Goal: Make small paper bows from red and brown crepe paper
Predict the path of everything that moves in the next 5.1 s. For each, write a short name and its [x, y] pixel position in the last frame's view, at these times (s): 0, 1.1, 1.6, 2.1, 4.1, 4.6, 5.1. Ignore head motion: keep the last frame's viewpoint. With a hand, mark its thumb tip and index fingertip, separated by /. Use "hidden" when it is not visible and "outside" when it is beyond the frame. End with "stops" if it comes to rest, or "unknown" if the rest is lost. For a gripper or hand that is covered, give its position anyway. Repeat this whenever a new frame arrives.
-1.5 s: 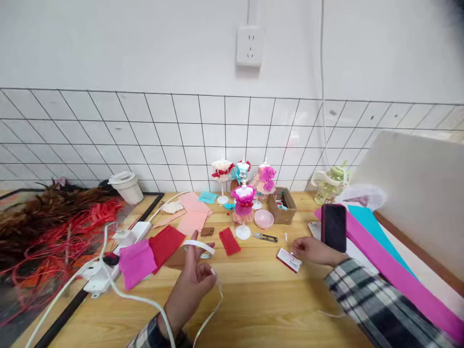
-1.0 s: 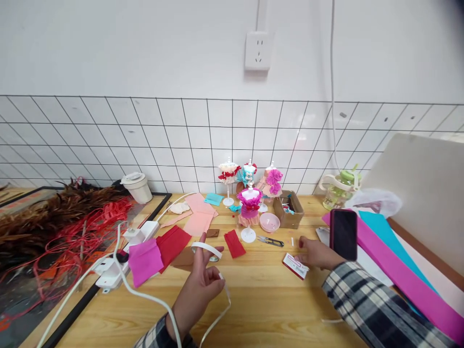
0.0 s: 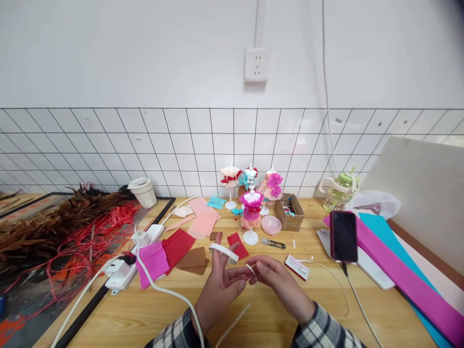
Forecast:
white tape roll: [223, 252] [210, 265] [204, 265] [205, 268] [312, 244] stops
small red crepe paper piece: [237, 245] [237, 245] [237, 245] [237, 245] [246, 278] stops
white double-sided tape strip: [251, 276] [307, 264] [306, 262] [310, 270] [353, 320] [363, 324] [355, 322]
left hand: [248, 278]/[217, 237] [227, 274]/[203, 254] [227, 275]/[199, 254] [228, 275]/[204, 253] [249, 340]/[261, 303] outside outside/[297, 347]
right hand: [256, 264]/[247, 266] [305, 267]/[312, 268] [305, 269]/[315, 274] [307, 274]/[315, 274] [363, 331]/[345, 319] [363, 317]/[354, 319] [355, 310]/[355, 318]

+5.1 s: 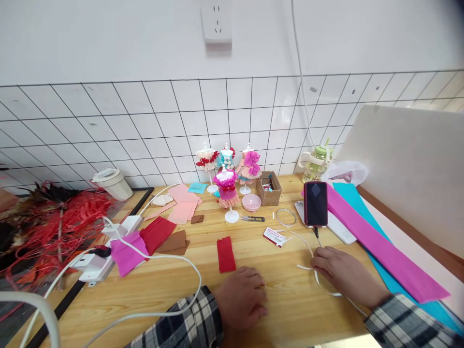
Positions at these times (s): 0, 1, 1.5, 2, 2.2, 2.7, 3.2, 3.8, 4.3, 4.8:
white double-sided tape strip: [316, 275] [289, 268] [281, 265] [282, 266] [284, 272] [275, 275] [270, 270] [265, 263] [256, 259] [258, 260]
short white tape scrap: hidden hidden hidden hidden hidden [317, 245] [324, 237] [320, 246] stops
left hand: [267, 317]/[267, 302] [291, 270]/[288, 268] [276, 250]/[272, 251] [286, 279]/[274, 264] [285, 290]/[274, 263] [271, 284]/[272, 284] [265, 275]/[269, 276] [261, 262]/[265, 266] [256, 259]/[256, 266] [258, 254]/[259, 269]
right hand: [317, 264]/[317, 271] [308, 281]/[296, 270] [297, 293]/[280, 277] [289, 262]/[287, 261] [290, 267]/[289, 264] [325, 252]/[321, 240] [334, 233]/[339, 231] [270, 263]/[269, 264] [258, 259]/[259, 259] [265, 257]/[265, 259]

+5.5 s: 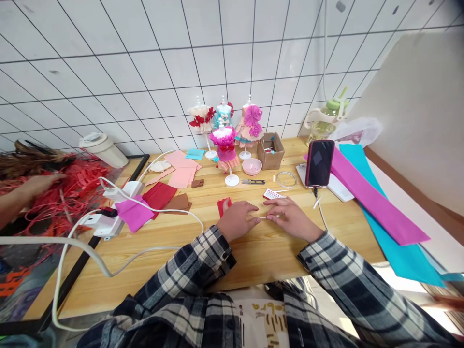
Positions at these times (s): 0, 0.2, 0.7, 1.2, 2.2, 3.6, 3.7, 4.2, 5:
white double-sided tape strip: [260, 217] [262, 219] [263, 221] [238, 206] [212, 206] [204, 200] [206, 200] [214, 202] [210, 204]
left hand: [261, 219]/[260, 213] [261, 218]/[262, 220] [263, 224]/[264, 226] [236, 205]/[237, 201] [213, 207]/[211, 199] [207, 201]/[204, 196] [210, 203]/[206, 196] stops
right hand: [267, 217]/[266, 218] [266, 220]/[265, 221] [270, 226]/[262, 226] [284, 232]/[279, 229] [297, 220]/[301, 221] [212, 213]/[208, 208] [214, 212]/[209, 209] [217, 206]/[218, 207] [216, 210]/[213, 208]

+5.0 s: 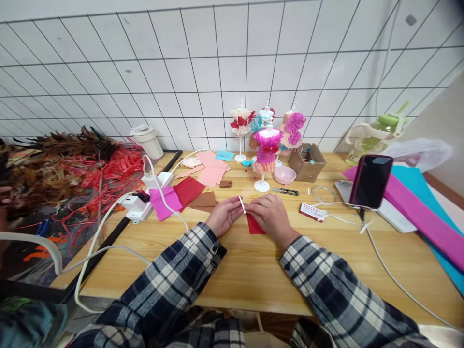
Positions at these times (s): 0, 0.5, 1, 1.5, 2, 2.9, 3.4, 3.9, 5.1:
white double-sided tape strip: [242, 205] [241, 204] [258, 200] [250, 202] [251, 202] [248, 204] [248, 207] stops
left hand: [240, 204]/[241, 199] [240, 205]/[241, 200] [252, 209]/[254, 210] [249, 207]/[252, 204] [249, 206]/[249, 206] [248, 207]/[248, 210] [248, 210]/[249, 212] [249, 210]/[249, 211] [252, 210]/[254, 210]
right hand: [249, 212]/[246, 209] [245, 214]/[242, 213] [264, 197]/[264, 199] [252, 204]/[248, 204] [251, 208]/[245, 204] [251, 210]/[245, 206] [251, 209]/[248, 206] [252, 209]/[251, 209] [253, 210]/[251, 209]

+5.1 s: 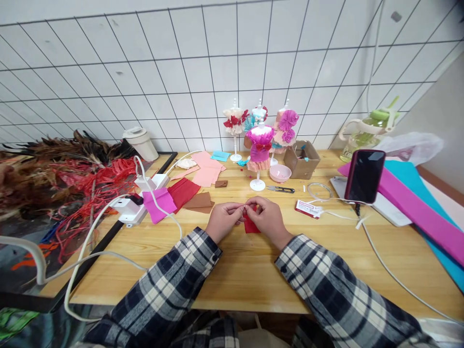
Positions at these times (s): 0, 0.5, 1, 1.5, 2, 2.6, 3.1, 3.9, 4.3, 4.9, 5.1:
white double-sided tape strip: [244, 206] [243, 206] [244, 199] [236, 195] [237, 198] [236, 198] [232, 193] [234, 196] [234, 197] [241, 203] [244, 199]
left hand: [246, 209]/[248, 208] [245, 211]/[247, 213] [233, 199]/[232, 201] [225, 196]/[225, 197] [226, 197]/[226, 199] [227, 197]/[226, 199] [221, 192]/[221, 194] [224, 194]/[223, 197] [226, 194]/[224, 197] [235, 201]/[234, 203] [228, 196]/[229, 198]
right hand: [247, 208]/[246, 207] [246, 209]/[245, 209] [259, 193]/[260, 198] [301, 167]/[300, 169] [311, 155]/[308, 153] [295, 174]/[294, 174] [301, 183]/[302, 184] [312, 155]/[313, 155] [314, 148]/[312, 147] [245, 203]/[244, 202] [254, 200]/[252, 200]

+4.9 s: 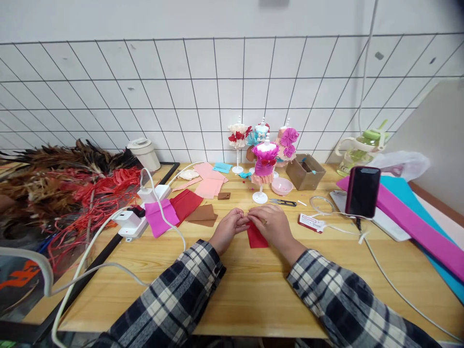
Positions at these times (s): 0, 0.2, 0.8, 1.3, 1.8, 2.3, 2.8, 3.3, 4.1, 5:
small red crepe paper piece: [257, 236] [257, 236] [257, 236] [257, 236] [257, 236] [257, 236] [256, 232] [255, 229] [254, 223] [255, 222]
white double-sided tape strip: [246, 217] [250, 212] [249, 222] [253, 220] [248, 226] [248, 227] hidden hidden hidden hidden
left hand: [241, 214]/[240, 216] [235, 209]/[235, 211] [253, 228]/[252, 225] [245, 221]/[244, 227] [250, 226]/[249, 232] [250, 227]/[249, 233] [251, 233]/[250, 236] [253, 246]/[253, 238] [256, 241]/[256, 241] [257, 236]/[255, 237]
right hand: [251, 216]/[249, 215] [260, 213]/[257, 214] [254, 222]/[251, 222] [267, 221]/[261, 219] [310, 224]/[309, 220] [310, 228]/[308, 220] [313, 226]/[311, 220] [288, 233]/[285, 229] [262, 238]/[257, 236] [260, 235]/[262, 235]

